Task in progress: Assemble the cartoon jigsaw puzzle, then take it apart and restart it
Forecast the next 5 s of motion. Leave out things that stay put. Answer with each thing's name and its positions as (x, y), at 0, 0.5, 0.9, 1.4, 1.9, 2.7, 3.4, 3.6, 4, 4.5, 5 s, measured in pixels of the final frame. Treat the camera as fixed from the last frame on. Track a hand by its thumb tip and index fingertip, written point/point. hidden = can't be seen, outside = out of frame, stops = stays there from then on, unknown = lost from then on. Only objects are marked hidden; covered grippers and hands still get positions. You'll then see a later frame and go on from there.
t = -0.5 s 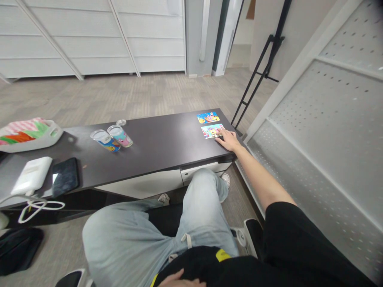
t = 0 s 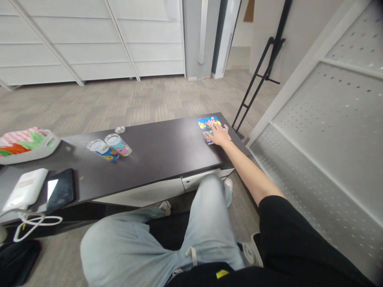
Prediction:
teal and pink SpongeBob jigsaw puzzle: (211, 139) (211, 139) (216, 135) (210, 126) (208, 121) stops
blue cartoon jigsaw puzzle: (209, 123) (184, 137) (171, 146) (168, 149) (169, 150) (173, 150) (176, 150) (175, 150) (175, 149) (174, 145) (173, 145)
right hand: (207, 132)/(209, 126) (173, 149)/(177, 140) (206, 141)/(207, 133) (202, 130)/(206, 125) (203, 123)/(208, 118) (179, 155)/(183, 141) (182, 160)/(182, 144) (180, 160)/(180, 143) (178, 155)/(175, 141) (176, 145)/(173, 132) (176, 154)/(172, 139)

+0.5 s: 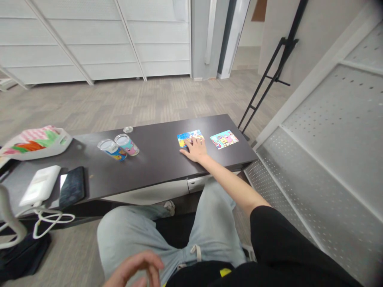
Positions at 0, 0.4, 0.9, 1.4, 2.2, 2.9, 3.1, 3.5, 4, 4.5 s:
teal and pink SpongeBob jigsaw puzzle: (224, 140) (225, 138) (217, 127) (216, 122) stops
blue cartoon jigsaw puzzle: (190, 138) (178, 147) (175, 149) (176, 150) (180, 150) (183, 150) (182, 150) (181, 150) (181, 146) (179, 146)
left hand: outside/(164, 271) (183, 172)/(184, 162) (177, 168)/(175, 156) (177, 169)/(176, 157) (180, 158)/(169, 146) (183, 164)/(177, 146) (183, 164)/(177, 147) (183, 165)/(178, 146) (181, 157)/(180, 139) (177, 146)/(179, 139)
right hand: (179, 150)/(183, 140) (213, 143)/(214, 134) (209, 132)/(212, 126) (210, 124)/(214, 119) (185, 156)/(189, 142) (188, 161)/(188, 144) (186, 161)/(187, 144) (184, 156)/(181, 142) (182, 146)/(180, 133) (182, 154)/(179, 140)

